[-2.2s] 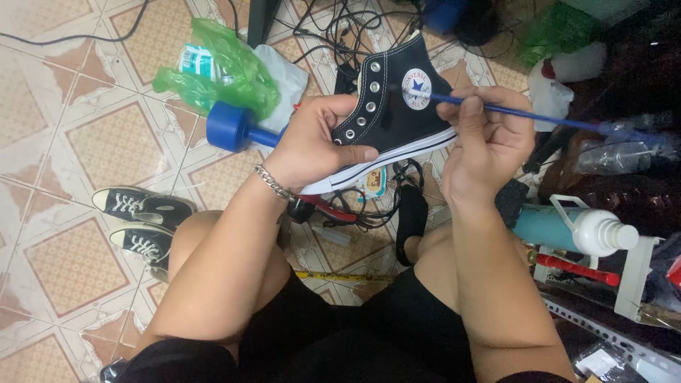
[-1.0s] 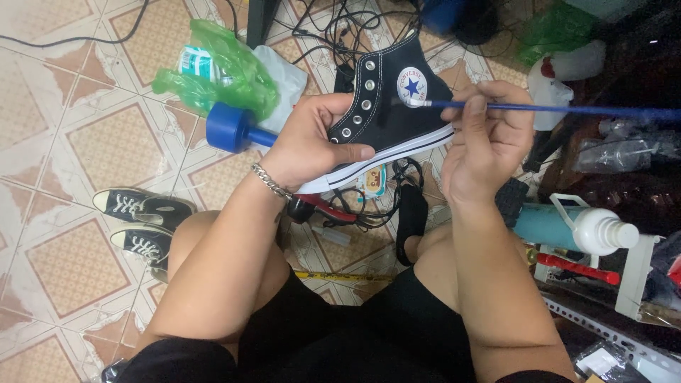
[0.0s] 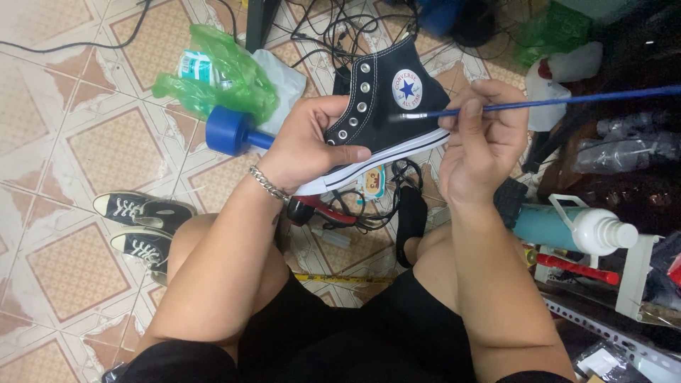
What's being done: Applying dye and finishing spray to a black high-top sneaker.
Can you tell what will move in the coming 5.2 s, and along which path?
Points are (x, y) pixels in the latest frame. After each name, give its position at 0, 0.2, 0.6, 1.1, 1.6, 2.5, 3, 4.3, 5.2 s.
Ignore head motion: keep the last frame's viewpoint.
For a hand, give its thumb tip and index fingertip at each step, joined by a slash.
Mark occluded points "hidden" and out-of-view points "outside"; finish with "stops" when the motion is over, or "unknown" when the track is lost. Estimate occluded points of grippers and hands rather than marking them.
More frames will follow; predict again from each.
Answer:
right hand: (474, 97)/(478, 87) (473, 98)/(481, 87) (475, 98)/(484, 83) (475, 97)/(481, 83) (476, 98)/(482, 82) (482, 98)/(486, 84) (485, 97)/(491, 82) (485, 100)/(488, 84) (474, 103)/(477, 90)

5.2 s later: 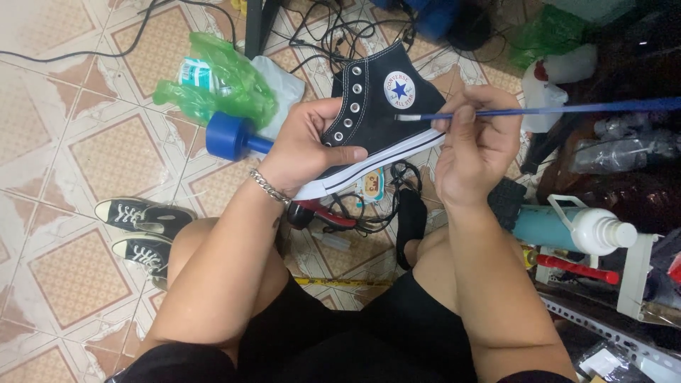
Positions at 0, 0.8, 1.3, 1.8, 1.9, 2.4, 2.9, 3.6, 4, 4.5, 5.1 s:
long blue paintbrush: (535, 111) (531, 108) (529, 112) (526, 102) (528, 110) (525, 113) (520, 110) (518, 109) (520, 116) (521, 121) (505, 106)
left hand: (374, 156)/(376, 106) (373, 155)/(376, 105) (372, 154)/(373, 104) (375, 155)/(375, 105) (374, 155)/(375, 103) (376, 148)/(376, 104) (354, 120)/(364, 104) (351, 120)/(362, 105) (355, 120)/(367, 103) (349, 122)/(359, 107) (357, 118)/(365, 107)
right hand: (467, 104)/(470, 91) (460, 106)/(464, 92) (458, 107)/(463, 90) (454, 108)/(456, 92) (454, 108)/(458, 92) (450, 110)/(452, 94) (444, 113)/(445, 99) (439, 115)/(441, 104) (443, 112)/(444, 102) (442, 113)/(443, 106) (447, 107)/(454, 96)

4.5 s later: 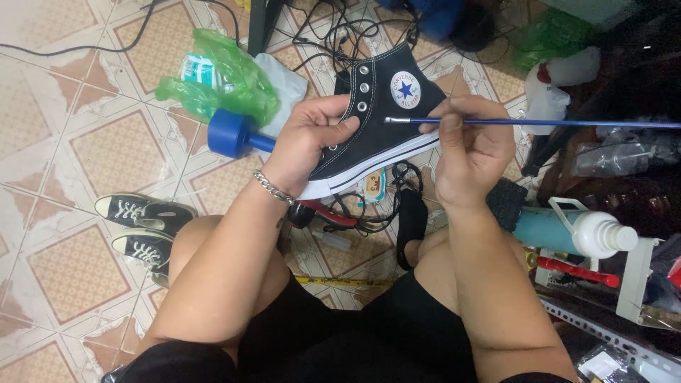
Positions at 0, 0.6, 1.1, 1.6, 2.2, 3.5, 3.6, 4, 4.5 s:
black high-top sneaker without laces: (381, 123) (379, 120) (269, 113) (253, 123) (256, 103) (341, 90) (338, 90) (353, 94) (364, 111)
long blue paintbrush: (529, 122) (512, 107) (418, 149) (349, 172) (308, 174) hidden hidden hidden hidden
small translucent spray bottle: (333, 240) (333, 240) (333, 240) (333, 240) (311, 239) (438, 128) (442, 122) (429, 127) (403, 148)
left hand: (353, 121)/(363, 106) (361, 117)/(370, 106) (240, 90)/(243, 69) (226, 116)/(220, 113) (236, 106)/(240, 94) (304, 65)/(318, 61) (310, 73)/(324, 68) (325, 81)/(337, 72) (342, 90)/(354, 73)
right hand: (449, 113)/(449, 107) (453, 107)/(460, 96) (397, 145)/(398, 150) (354, 185)/(366, 179) (315, 247)/(312, 221) (469, 98)/(465, 61) (479, 90)/(476, 56) (413, 123)/(456, 74) (402, 140)/(403, 106)

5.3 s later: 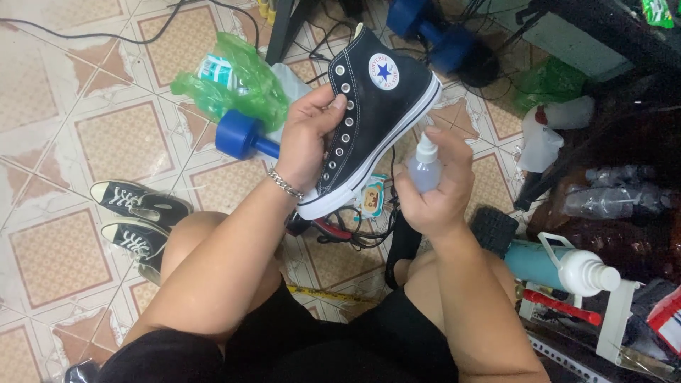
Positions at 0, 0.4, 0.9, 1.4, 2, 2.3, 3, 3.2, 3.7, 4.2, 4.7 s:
black high-top sneaker without laces: (370, 120) (364, 119) (365, 121) (357, 120) (369, 129) (328, 105) (322, 114) (325, 118) (342, 126) (373, 153) (369, 142)
long blue paintbrush: hidden hidden hidden hidden hidden hidden hidden hidden (460, 165) (519, 153) (504, 113)
small translucent spray bottle: (425, 165) (433, 161) (408, 179) (411, 176) (413, 170) (414, 175) (321, 278) stops
left hand: (344, 99)/(357, 86) (334, 94)/(354, 91) (334, 93)/(353, 92) (327, 90)/(345, 89) (348, 101)/(363, 102) (302, 82)/(318, 79) (299, 87)/(312, 93) (291, 99)/(307, 102) (315, 96)/(329, 98) (355, 114)/(365, 119) (341, 110)/(351, 115)
right hand: (406, 164)/(428, 130) (414, 165)/(451, 122) (394, 171)/(406, 147) (392, 173)/(411, 147) (397, 168)/(423, 136) (410, 169)/(456, 147) (344, 196)/(346, 203) (344, 184)/(345, 189) (432, 143)/(435, 147) (464, 133)/(481, 138) (441, 106)/(448, 110)

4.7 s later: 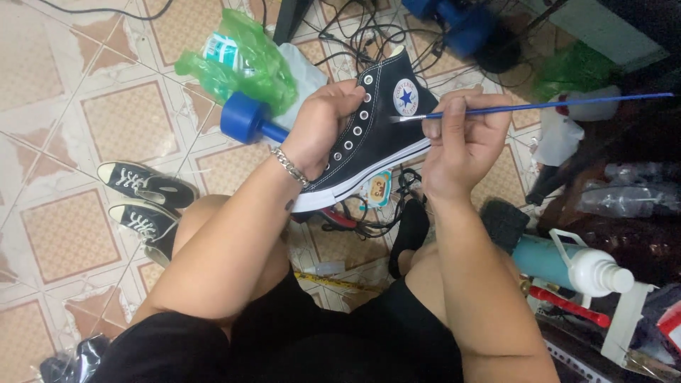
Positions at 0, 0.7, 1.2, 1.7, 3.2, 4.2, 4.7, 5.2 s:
long blue paintbrush: (529, 106) (526, 122) (523, 120) (523, 121) (512, 119) (505, 115) (511, 116) (512, 117)
left hand: (351, 97)/(361, 103) (356, 95)/(345, 113) (357, 96)/(350, 110) (357, 95)/(354, 109) (362, 96)/(365, 112) (362, 97)/(350, 116) (365, 97)/(357, 118) (365, 98)/(360, 119)
right hand: (461, 98)/(468, 103) (452, 109)/(464, 114) (454, 107)/(466, 114) (459, 106)/(469, 112) (445, 109)/(454, 115) (433, 112)/(442, 118) (445, 111)/(451, 114) (446, 111)/(453, 114)

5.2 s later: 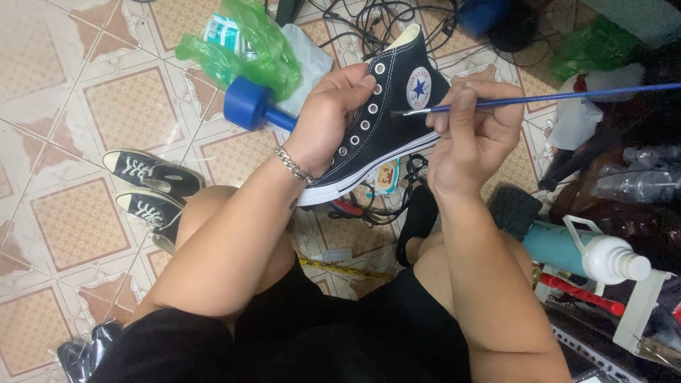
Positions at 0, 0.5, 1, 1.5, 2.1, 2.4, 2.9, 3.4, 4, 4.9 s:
long blue paintbrush: (537, 98) (537, 99) (537, 96) (540, 89) (548, 102) (550, 97) (550, 90) (552, 90) (568, 101) (581, 82)
left hand: (375, 79)/(370, 102) (377, 78)/(364, 103) (375, 80)/(352, 102) (373, 77)/(365, 100) (368, 81)/(360, 97) (369, 81)/(376, 91) (368, 83)/(376, 90) (369, 82)/(372, 93) (357, 88)/(374, 87) (352, 88)/(366, 88)
right hand: (464, 92)/(471, 95) (464, 94)/(467, 95) (464, 92)/(464, 95) (467, 92)/(464, 91) (475, 92)/(475, 86) (473, 91)/(470, 88) (475, 91)/(470, 89) (479, 92)/(471, 89) (485, 87)/(471, 80) (485, 90)/(471, 86)

